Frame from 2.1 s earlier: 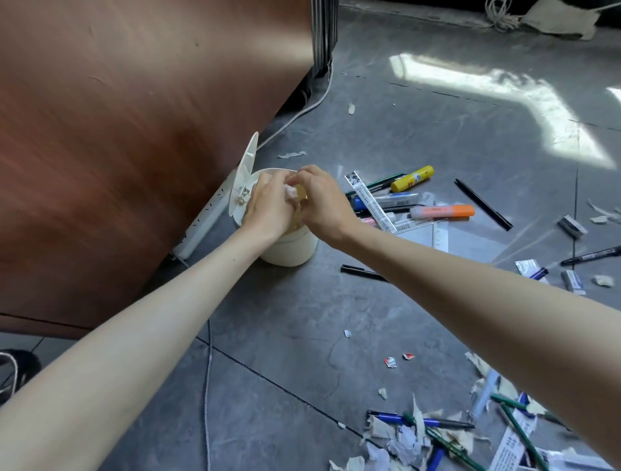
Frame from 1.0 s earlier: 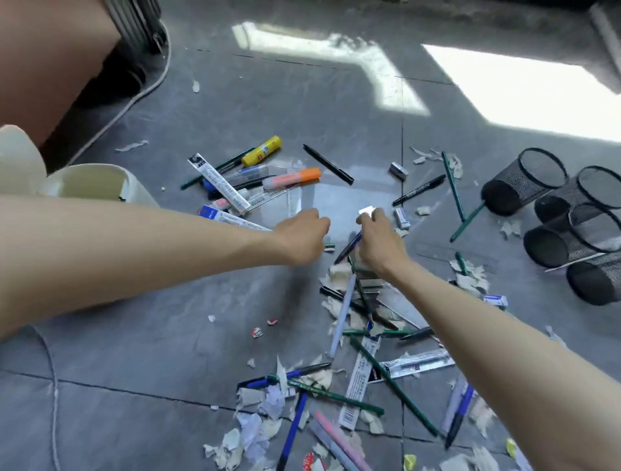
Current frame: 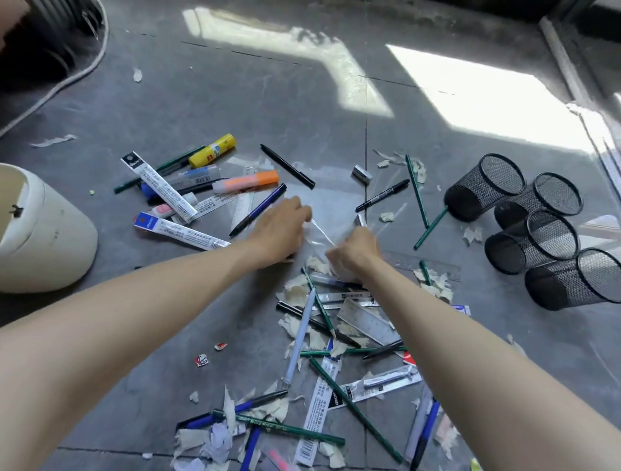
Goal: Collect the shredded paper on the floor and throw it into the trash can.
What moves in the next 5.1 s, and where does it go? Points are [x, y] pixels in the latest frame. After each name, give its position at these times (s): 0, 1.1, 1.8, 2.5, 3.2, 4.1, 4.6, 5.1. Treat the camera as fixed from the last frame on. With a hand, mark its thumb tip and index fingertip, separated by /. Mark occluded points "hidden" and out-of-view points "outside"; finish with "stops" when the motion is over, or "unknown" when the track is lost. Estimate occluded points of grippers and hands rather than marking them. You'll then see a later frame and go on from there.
bunch of shredded paper: [396, 161] [396, 161] [396, 161] [396, 161] [396, 161] [433, 175] [388, 163] [380, 190]
shiny silver flat packet: [322, 233] [319, 198] [267, 189] stops
eraser in gray-blue sleeve: [360, 220] hidden [269, 199] stops
black marker with white lettering: [382, 195] [382, 195] [376, 216] [374, 223] [384, 208] [331, 209] stops
green pencil: [417, 191] [417, 191] [412, 167] [412, 184] [409, 188] [360, 183] [352, 191] [364, 174]
left hand: [297, 226]/[305, 217] [306, 207]/[301, 207] [361, 228]/[357, 219] [348, 228]/[344, 229] [358, 239]/[363, 234] [366, 224]/[362, 225] [392, 225]/[392, 209] [359, 199]/[365, 181]
right hand: [330, 252]/[338, 252] [339, 206]/[331, 180] [405, 199]/[401, 182] [388, 221]/[393, 218] [394, 214]/[396, 205] [414, 186]/[432, 170] [370, 154]/[369, 153] [372, 222]/[382, 201]

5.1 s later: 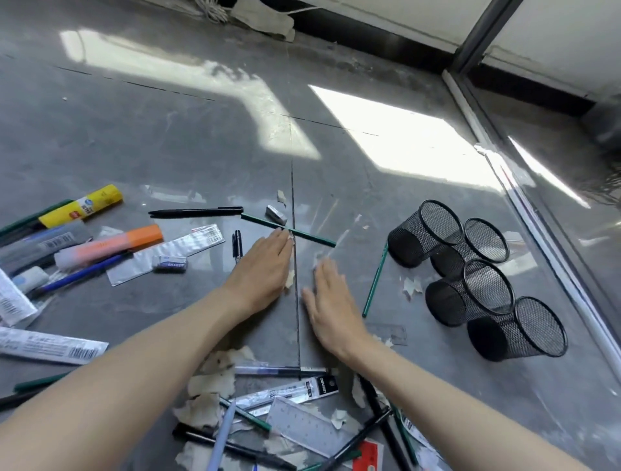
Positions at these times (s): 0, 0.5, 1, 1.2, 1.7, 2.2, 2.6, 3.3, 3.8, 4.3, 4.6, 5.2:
bunch of shredded paper: [310, 245] [297, 294] [297, 294] [297, 294] [297, 294] [297, 307] [305, 339] hidden hidden [277, 365] stops
green pencil: [288, 230] [255, 219] [285, 228] [281, 227] [267, 228] stops
green pencil: [376, 280] [376, 280] [376, 280] [377, 280] [381, 282] [356, 255] stops
green pencil: [364, 344] [364, 344] [364, 344] [364, 344] [364, 344] [364, 344] [364, 344] [344, 349] [368, 348] [334, 349] [329, 312] [304, 323]
small clear ruler: [378, 334] [378, 334] [378, 334] [378, 334] [378, 334] [378, 334] [378, 334] [378, 334] [378, 334] [378, 334] [378, 334] [323, 291]
left hand: [286, 258]/[292, 234] [283, 250]/[294, 229] [285, 234]/[279, 218] [251, 237]/[256, 233] [354, 303]/[378, 289] [307, 279]/[306, 272] [309, 312]/[321, 287] [296, 398]/[300, 382] [315, 338]/[327, 313] [299, 334]/[298, 339] [265, 301]/[275, 297] [262, 289]/[297, 282]
right hand: [303, 285]/[313, 256] [292, 202]/[291, 187] [343, 231]/[347, 216] [340, 247]/[360, 235] [398, 287]/[403, 277] [306, 309]/[307, 287] [358, 333]/[367, 307] [357, 351]/[355, 350] [364, 372]/[359, 359] [349, 356]/[336, 332] [377, 315]/[357, 280] [387, 295]/[375, 278]

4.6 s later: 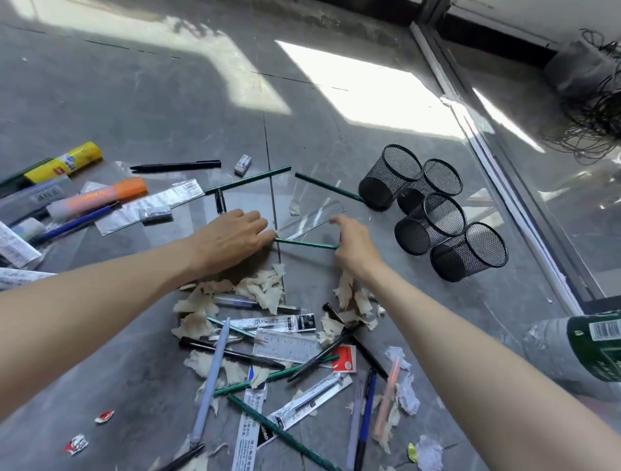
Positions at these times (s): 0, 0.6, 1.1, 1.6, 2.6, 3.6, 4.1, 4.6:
bunch of shredded paper: [262, 287] [262, 287] [262, 287] [249, 285] [131, 379] [132, 381] [132, 381] [118, 414]
black marker with white lettering: [220, 204] [215, 200] [192, 216] stops
green pencil: [306, 244] [285, 256] [254, 229] stops
small clear ruler: [310, 222] [302, 227] [251, 198] stops
left hand: [248, 239]/[258, 236] [245, 229]/[276, 222] [238, 246]/[242, 235] [229, 280]/[249, 255] [85, 372]/[128, 350] [83, 329]/[109, 288] [73, 356]/[111, 298] [124, 348]/[135, 309]
right hand: [349, 246]/[331, 220] [358, 230]/[348, 218] [331, 279]/[330, 273] [252, 282]/[264, 264] [143, 368]/[142, 335] [184, 321]/[180, 310] [198, 297]/[195, 260] [125, 408]/[120, 372]

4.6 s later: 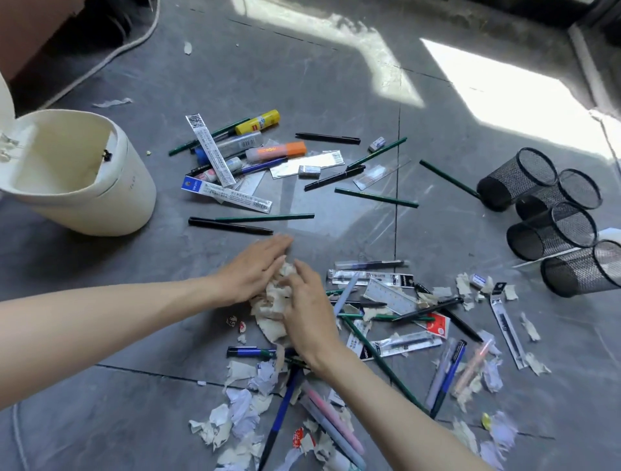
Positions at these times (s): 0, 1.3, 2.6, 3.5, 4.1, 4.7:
bunch of shredded paper: [274, 299] [241, 329] [225, 337] [70, 142] [74, 163] [77, 183]
short green pencil: hidden [290, 313] [289, 256] stops
left hand: [283, 257]/[291, 234] [237, 304]/[255, 282] [199, 334]/[221, 326] [51, 140]/[78, 134] [63, 136]/[82, 130] [190, 287]/[215, 264]
right hand: [285, 293]/[282, 271] [313, 304]/[293, 274] [239, 316]/[236, 314] [79, 143]/[60, 133] [178, 189]/[169, 182] [226, 319]/[233, 314]

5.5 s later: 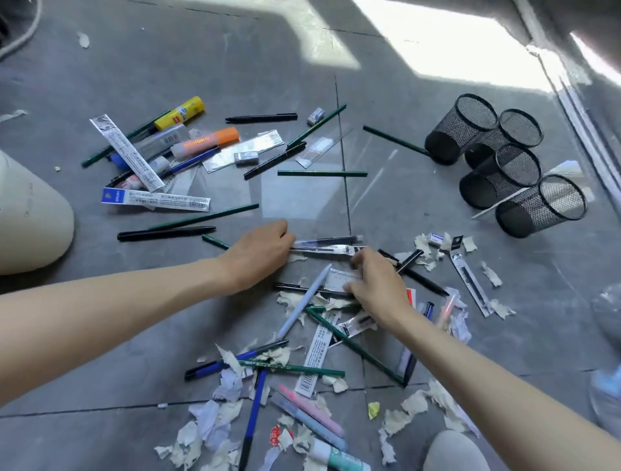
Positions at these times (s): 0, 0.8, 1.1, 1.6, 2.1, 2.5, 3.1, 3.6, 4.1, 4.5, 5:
white refill packet with black end: [325, 251] [312, 231] [315, 253] [305, 221] [293, 214] stops
clear gel pen: [328, 241] [321, 242] [317, 243] [322, 220] [318, 208] stops
pair of black pens: [409, 268] [409, 268] [409, 268] [409, 268] [409, 268] [409, 268] [409, 268] [421, 270] [454, 225] [425, 198] [410, 224]
refill packet with black tab: [472, 278] [472, 278] [472, 278] [472, 278] [472, 278] hidden hidden hidden [499, 281] [403, 227] [390, 234]
left hand: [281, 245]/[279, 245] [271, 219]/[287, 198] [281, 264]/[286, 261] [289, 242]/[286, 237] [336, 238]/[343, 229] [361, 240]/[366, 231] [383, 255]/[387, 248] [388, 269]/[384, 261] [424, 232]/[418, 238] [411, 222]/[404, 222] [400, 239]/[384, 226]
right hand: [345, 284]/[352, 264] [352, 281]/[355, 284] [360, 249]/[353, 242] [372, 240]/[370, 244] [372, 248]/[372, 236] [415, 234]/[420, 229] [452, 261]/[454, 247] [480, 269]/[479, 252] [494, 267]/[494, 277] [416, 208]/[395, 214] [452, 264]/[467, 244]

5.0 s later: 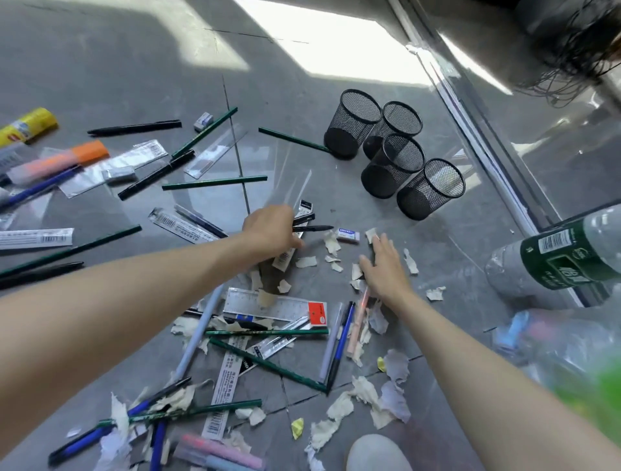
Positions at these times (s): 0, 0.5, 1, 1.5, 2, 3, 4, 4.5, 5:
white refill packet with black end: [189, 230] [189, 230] [189, 230] [189, 230] [189, 230] [178, 237] [119, 256] stops
pair of black pens: [306, 224] [274, 181] [260, 194] [239, 193] stops
refill packet with black tab: [293, 237] [265, 189] [251, 201] [247, 199] stops
blue and white eraser: [347, 235] [347, 235] [347, 235] [347, 235] [264, 211] [250, 222] stops
clear ruler pack with red label: [275, 307] [275, 307] [275, 307] [275, 307] [275, 307] [275, 307] [265, 303] [252, 286] [238, 272]
left hand: [305, 240]/[286, 229] [267, 197]/[256, 201] [246, 200]/[240, 198] [311, 257]/[315, 234] [236, 259]/[252, 241] [201, 271]/[207, 262] [213, 316]/[253, 297] [219, 284]/[218, 265] [219, 258]/[204, 263]
right hand: [362, 256]/[374, 234] [284, 250]/[295, 221] [313, 235]/[315, 240] [364, 256]/[367, 239] [280, 232]/[262, 217] [275, 255]/[270, 246] [271, 299]/[261, 272] [273, 301]/[270, 271] [321, 279]/[315, 280]

